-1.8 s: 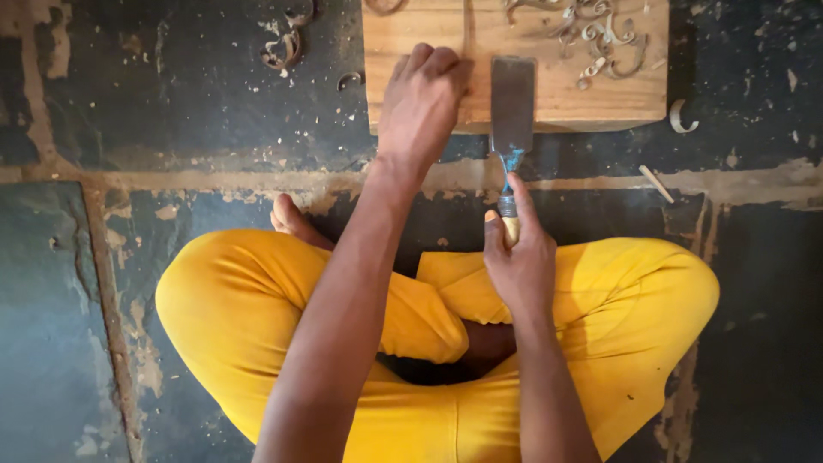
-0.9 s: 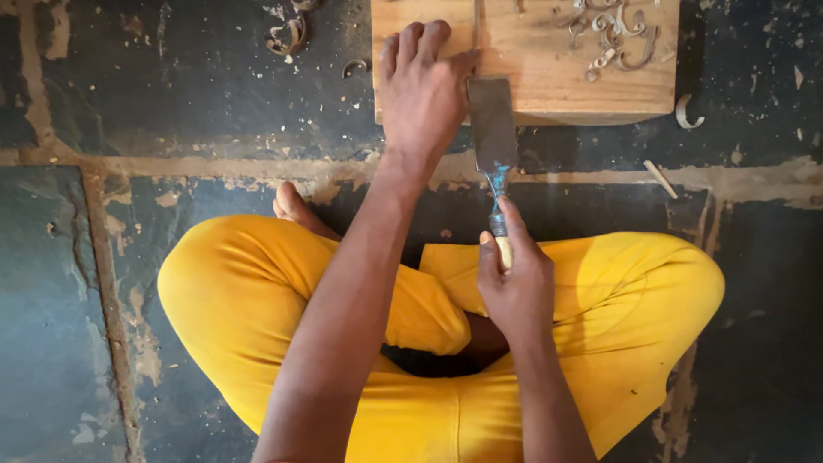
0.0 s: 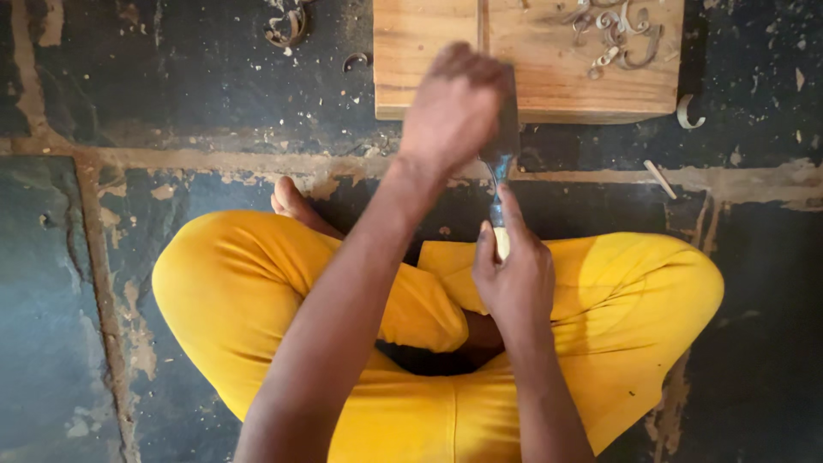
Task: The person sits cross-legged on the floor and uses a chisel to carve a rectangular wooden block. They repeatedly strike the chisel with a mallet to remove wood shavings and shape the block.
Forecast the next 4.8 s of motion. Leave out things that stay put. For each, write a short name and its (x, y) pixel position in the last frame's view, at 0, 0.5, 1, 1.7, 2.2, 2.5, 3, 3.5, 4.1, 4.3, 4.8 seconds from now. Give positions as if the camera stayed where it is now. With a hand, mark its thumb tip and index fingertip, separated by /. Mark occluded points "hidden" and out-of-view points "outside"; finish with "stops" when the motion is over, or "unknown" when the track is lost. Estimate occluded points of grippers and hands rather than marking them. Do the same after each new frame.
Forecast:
wide chisel with wooden handle: (499, 162) (496, 139) (492, 106) (528, 114) (506, 169) (497, 165) (489, 148) (486, 122) (485, 96) (488, 61) (535, 99)
thin wooden strip: (482, 28) (482, 28) (479, 30) (475, 33) (481, 30) (479, 30) (482, 27) (477, 13) (479, 9) stops
left hand: (481, 103)/(496, 86) (495, 101)/(494, 73) (488, 69)/(493, 40) (444, 64)/(476, 12) (454, 61)/(480, 20) (460, 55)/(482, 17) (453, 76)/(483, 41) (459, 77)/(495, 40) (467, 45)/(497, 10) (476, 73)/outside (463, 79)/outside
right hand: (484, 226)/(502, 187) (480, 204)/(498, 161) (477, 174)/(493, 128) (509, 181)/(533, 141) (489, 233)/(507, 197) (484, 233)/(502, 198) (476, 218)/(495, 175) (473, 194)/(489, 145) (471, 166)/(486, 114) (472, 143)/(485, 93) (511, 166)/(540, 124)

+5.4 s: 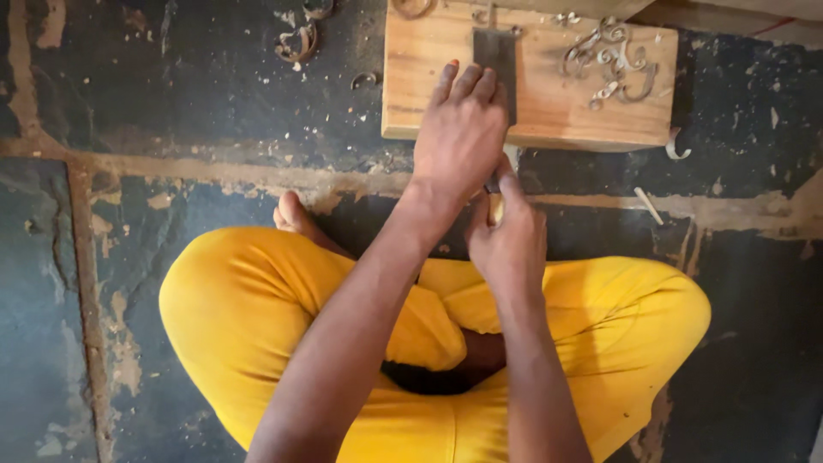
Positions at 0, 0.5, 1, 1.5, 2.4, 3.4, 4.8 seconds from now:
wide chisel with wooden handle: (496, 126) (501, 96) (540, 173) (533, 177) (493, 139) (522, 182) (493, 191)
thin wooden strip: (492, 18) (492, 28) (492, 37) (492, 40) (490, 25) (491, 51) (488, 57)
left hand: (490, 121)/(494, 86) (492, 110)/(503, 42) (472, 93)/(490, 60) (478, 97)/(489, 60) (455, 108)/(498, 63) (463, 93)/(496, 51) (462, 89)/(491, 51)
right hand: (478, 194)/(495, 151) (488, 149)/(508, 119) (517, 237)/(539, 201) (513, 232)/(538, 198) (482, 204)/(497, 164) (507, 243)/(528, 205) (482, 254)/(496, 219)

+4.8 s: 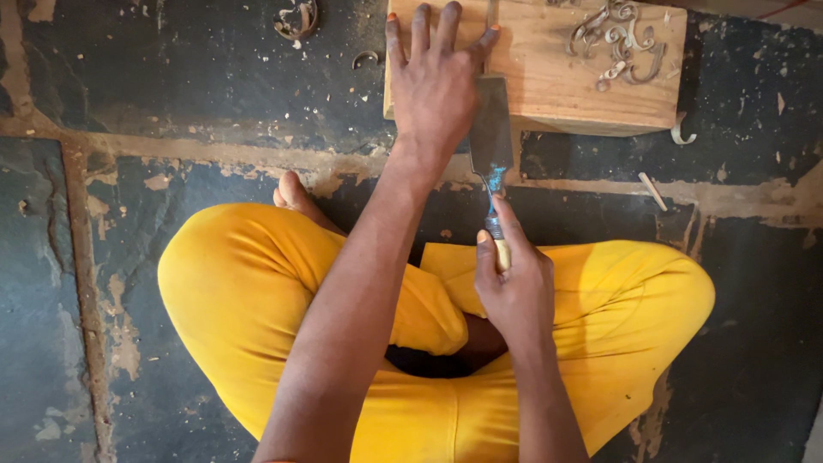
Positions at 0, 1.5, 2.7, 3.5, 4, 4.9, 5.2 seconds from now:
wide chisel with wooden handle: (494, 171) (496, 172) (485, 139) (522, 99) (500, 176) (491, 103) (491, 80)
left hand: (461, 68)/(492, 28) (460, 72)/(492, 27) (499, 117)/(502, 108) (463, 35)/(478, 6) (465, 61)/(480, 51) (474, 90)/(491, 60) (474, 96)/(482, 37)
right hand: (482, 236)/(496, 200) (484, 235)/(498, 201) (474, 207)/(486, 168) (498, 175)/(519, 136) (486, 238)/(504, 203) (476, 166)/(487, 124) (473, 144)/(490, 100)

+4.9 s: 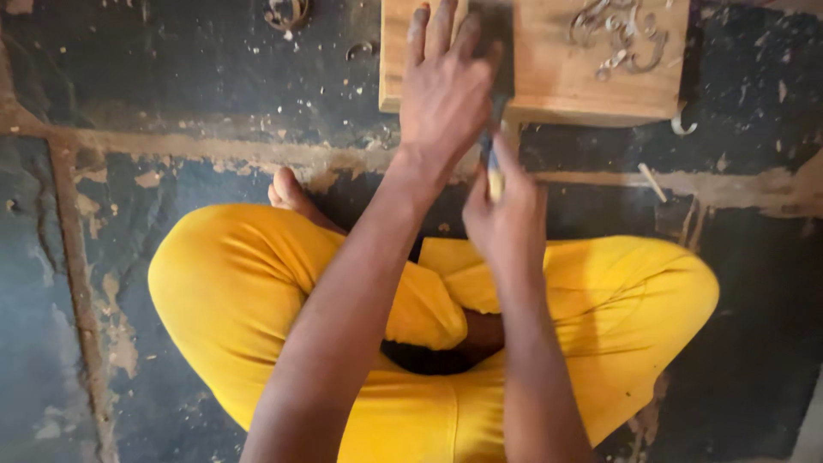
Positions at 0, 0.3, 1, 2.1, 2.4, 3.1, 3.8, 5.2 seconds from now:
wide chisel with wooden handle: (495, 100) (495, 77) (502, 174) (498, 123) (496, 111) (499, 71) (498, 131) (541, 151)
thin wooden strip: hidden hidden (492, 34) (492, 6) hidden hidden (493, 1) (492, 15)
left hand: (477, 87)/(495, 56) (477, 93)/(485, 32) (467, 53)/(490, 34) (488, 78)/(491, 65) (491, 73)/(490, 52) (482, 88)/(496, 48) (451, 25)/outside (488, 70)/(492, 18)
right hand: (480, 165)/(491, 122) (477, 143)/(494, 97) (490, 238)/(505, 200) (484, 181)/(495, 134) (481, 177)/(492, 132) (481, 141)/(491, 100) (486, 196)/(505, 152) (517, 209)/(548, 173)

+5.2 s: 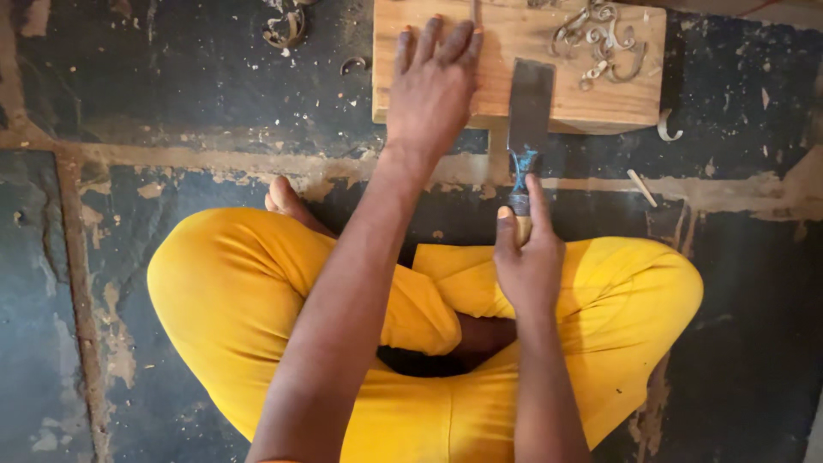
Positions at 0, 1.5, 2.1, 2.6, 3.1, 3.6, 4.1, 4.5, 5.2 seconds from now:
wide chisel with wooden handle: (525, 154) (495, 172) (488, 166) (483, 116) (481, 74) (505, 164) (493, 178) (491, 169) (483, 141)
thin wooden strip: (476, 28) (475, 32) (477, 29) (473, 6) (473, 17) (473, 27) (477, 35) (477, 36) (471, 31)
left hand: (473, 79)/(475, 31) (442, 72)/(476, 29) (449, 73)/(477, 32) (469, 91)/(476, 53) (473, 94)/(479, 27) (452, 62)/(473, 24) (454, 76)/(477, 28) (450, 77)/(475, 28) (482, 108)/(488, 92)
right hand: (504, 210)/(533, 176) (481, 234)/(500, 202) (476, 230)/(492, 191) (469, 176)/(484, 129) (466, 140)/(481, 95) (489, 230)/(507, 198) (479, 239)/(494, 206) (478, 232)/(492, 199) (473, 198)/(484, 158)

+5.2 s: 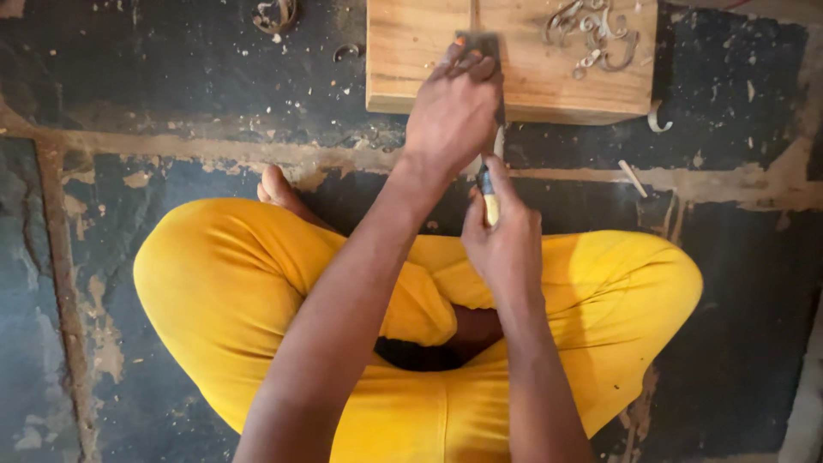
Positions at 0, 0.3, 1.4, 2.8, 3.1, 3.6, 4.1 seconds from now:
wide chisel with wooden handle: (486, 131) (480, 104) (518, 157) (679, 105) (697, 113) (661, 90) (796, 185)
thin wooden strip: (475, 17) (474, 14) (474, 5) hidden outside outside outside
left hand: (485, 98)/(491, 81) (480, 79)/(490, 44) (457, 49)/(477, 28) (408, 3)/outside outside (439, 6)/outside (486, 19)/outside
right hand: (476, 190)/(488, 148) (471, 169)/(485, 125) (496, 220)/(515, 187) (632, 158)/(678, 124) (650, 172)/(698, 146) (621, 146)/(668, 116) (752, 239)/(777, 226)

